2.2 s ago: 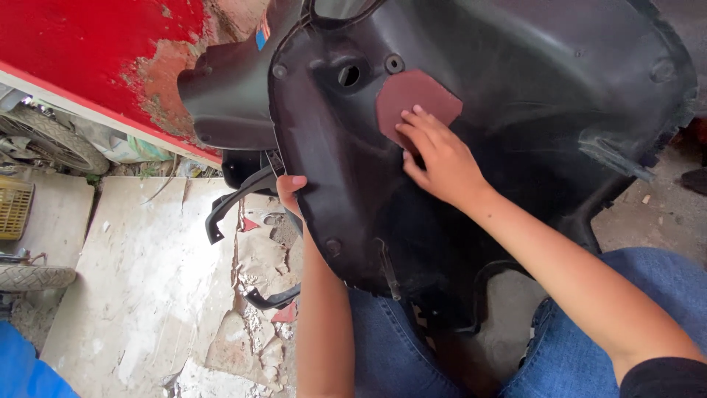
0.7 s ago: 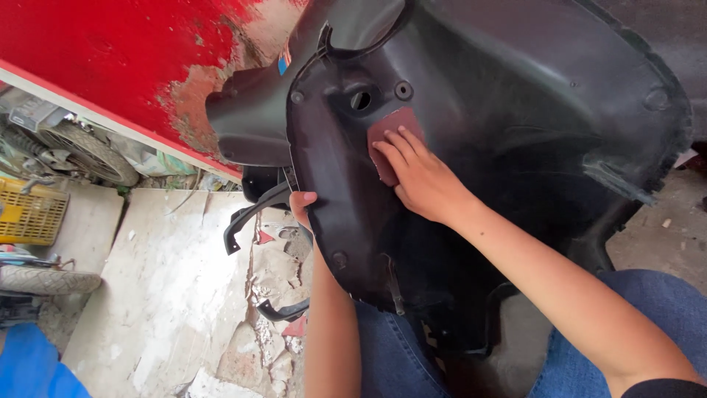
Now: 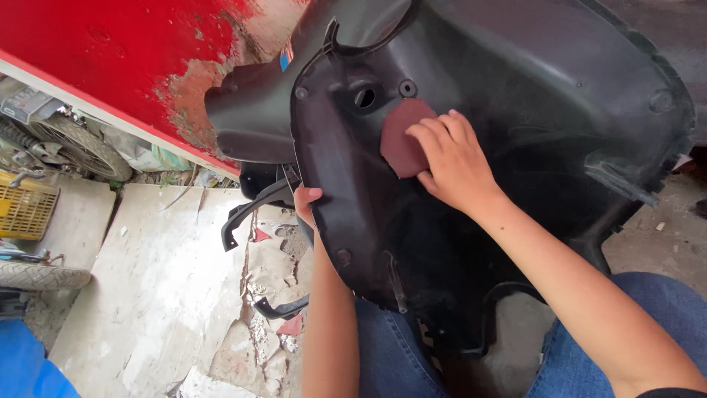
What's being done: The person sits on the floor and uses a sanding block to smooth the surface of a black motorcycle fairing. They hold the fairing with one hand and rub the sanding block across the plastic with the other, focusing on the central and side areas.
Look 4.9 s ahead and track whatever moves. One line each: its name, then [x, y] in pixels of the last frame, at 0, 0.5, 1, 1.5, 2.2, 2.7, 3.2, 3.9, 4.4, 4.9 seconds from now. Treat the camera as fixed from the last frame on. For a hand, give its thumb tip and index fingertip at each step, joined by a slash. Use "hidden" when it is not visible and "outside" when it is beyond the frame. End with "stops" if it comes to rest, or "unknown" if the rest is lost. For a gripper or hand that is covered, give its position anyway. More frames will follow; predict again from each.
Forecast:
reddish-brown sanding pad: [409, 137] [389, 155] [426, 135] [416, 166] [443, 140] [445, 139] [479, 81] [463, 65] [480, 46] [482, 98]
right hand: [423, 173]/[410, 130] [397, 195]/[389, 159] [446, 166]/[435, 140] [429, 211]/[420, 178] [451, 184]/[453, 150] [431, 175]/[452, 147] [473, 121]/[481, 87] [460, 111]/[458, 61] [483, 102]/[476, 54] [484, 145]/[474, 104]

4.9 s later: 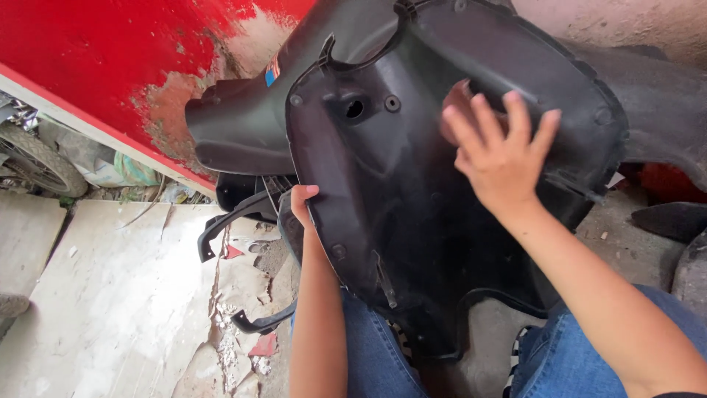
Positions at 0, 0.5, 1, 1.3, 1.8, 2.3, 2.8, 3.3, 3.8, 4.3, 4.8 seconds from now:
reddish-brown sanding pad: [464, 115] [519, 118] [499, 146] [544, 122] [543, 122] [543, 123] [564, 101] [561, 101] [512, 154] [470, 172] [451, 197]
left hand: [310, 188]/[326, 164] [312, 184]/[329, 162] [308, 180]/[328, 147] [309, 179]/[332, 146] [308, 179]/[331, 144] [309, 181]/[331, 147] [306, 183]/[325, 150] stops
right hand: [465, 157]/[458, 120] [518, 159]/[511, 122] [500, 183]/[499, 140] [535, 162]/[558, 111] [515, 164]/[554, 128] [517, 167]/[547, 131] [546, 147]/[581, 107] [548, 147]/[584, 104] [515, 191]/[528, 147] [486, 189]/[474, 167] [470, 220]/[455, 187]

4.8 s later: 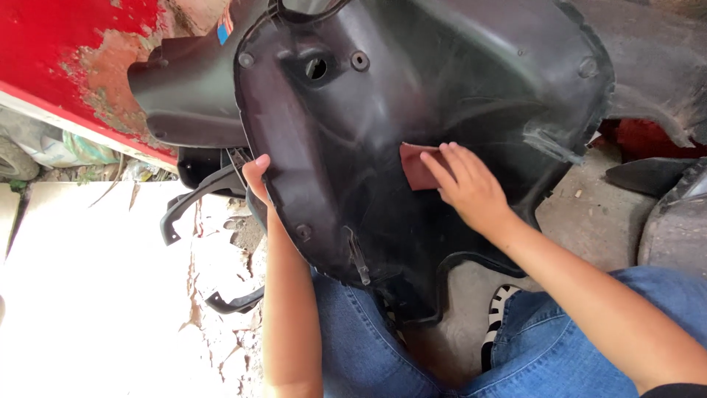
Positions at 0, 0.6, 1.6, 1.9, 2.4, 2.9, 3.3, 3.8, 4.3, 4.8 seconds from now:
reddish-brown sanding pad: [424, 166] [418, 134] [410, 150] [398, 175] [422, 144] [381, 192] [379, 193] [363, 196] [361, 184] [336, 188]
left hand: [261, 161]/[281, 122] [259, 161]/[281, 122] [259, 159]/[281, 120] [258, 160]/[282, 120] [257, 159]/[283, 122] [258, 160]/[280, 120] [256, 164]/[278, 126] [256, 161]/[286, 130] [256, 163]/[277, 127] [259, 167]/[282, 140]
right hand: [445, 189]/[427, 154] [426, 166]/[439, 122] [424, 175]/[416, 151] [405, 183]/[414, 159] [438, 163]/[428, 128] [385, 230]/[387, 177] [385, 231]/[391, 191] [384, 230]/[376, 206] [392, 222]/[374, 199] [367, 223]/[353, 202]

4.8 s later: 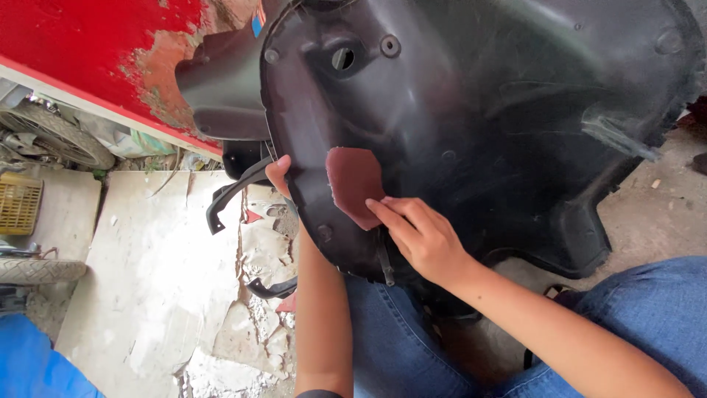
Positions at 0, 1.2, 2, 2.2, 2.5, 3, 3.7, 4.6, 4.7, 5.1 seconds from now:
black plastic motorcycle fairing: [456, 130] [459, 135] [462, 128] [460, 133] [459, 138] [463, 150] [457, 138] [448, 133] stops
reddish-brown sanding pad: [356, 186] [370, 124] [351, 131] [344, 143] [332, 144] [325, 141] [303, 105] [307, 130] [309, 127] [311, 115]
left hand: [285, 163]/[308, 135] [286, 161]/[313, 118] [286, 161]/[314, 119] [286, 164]/[316, 119] [285, 153]/[314, 120] [284, 141]/[314, 108] [278, 143]/[307, 100] [274, 148]/[308, 101] [275, 146]/[312, 101] [271, 146]/[305, 102]
right hand: [389, 221]/[372, 201] [413, 160]/[388, 136] [383, 169]/[372, 136] [356, 169]/[338, 113] [341, 170]/[332, 113] [320, 137]/[334, 81] [293, 109]/[326, 35] [301, 136]/[325, 73] [301, 130]/[329, 66] [303, 98]/[318, 78]

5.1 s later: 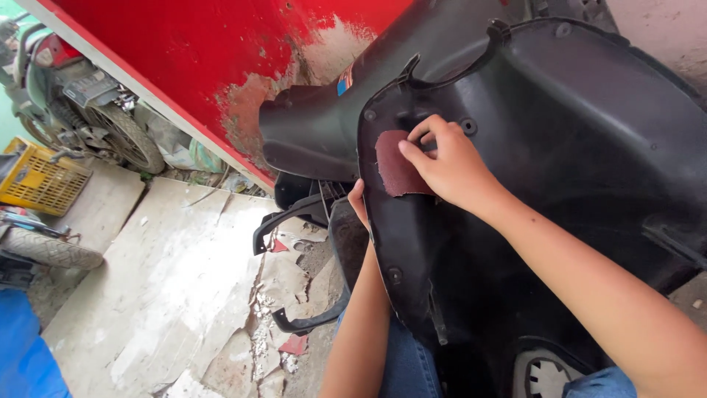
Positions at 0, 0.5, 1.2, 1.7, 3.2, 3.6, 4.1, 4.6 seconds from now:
reddish-brown sanding pad: [403, 164] [391, 147] [394, 178] [394, 164] [406, 204] [413, 185] [402, 182] [402, 155]
left hand: [357, 181]/[394, 152] [358, 182]/[388, 154] [357, 184]/[388, 159] [357, 183]/[387, 158] [349, 186]/[390, 170] [350, 185]/[384, 168] [351, 187]/[383, 162] [355, 188]/[387, 161]
right hand: [403, 149]/[416, 136] [396, 156]/[392, 135] [398, 195]/[395, 166] [397, 176]/[395, 152] [405, 226]/[404, 196] [411, 224]/[410, 184] [393, 219]/[391, 178] [400, 171]/[398, 134]

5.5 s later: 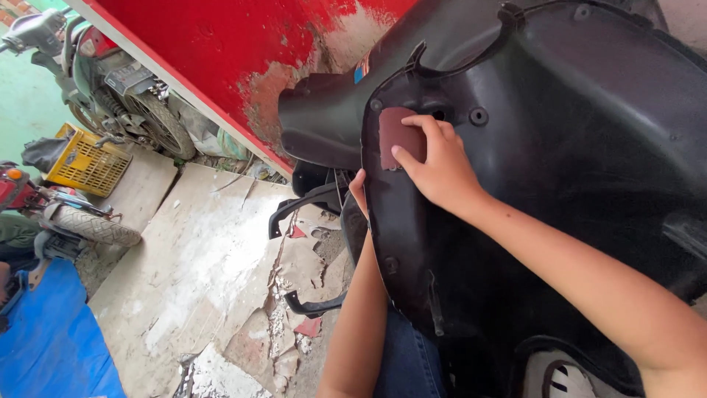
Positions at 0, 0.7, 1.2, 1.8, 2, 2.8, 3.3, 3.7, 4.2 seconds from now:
reddish-brown sanding pad: [402, 138] [399, 172] [414, 162] [406, 180] [400, 210] [407, 184] [394, 171] [389, 155] [391, 153]
right hand: [395, 160]/[405, 126] [401, 189]/[405, 154] [411, 194]/[413, 161] [405, 216]/[401, 182] [403, 241]/[396, 199] [403, 223]/[403, 184] [391, 195]/[392, 158] [381, 184]/[382, 146] [386, 173]/[393, 135]

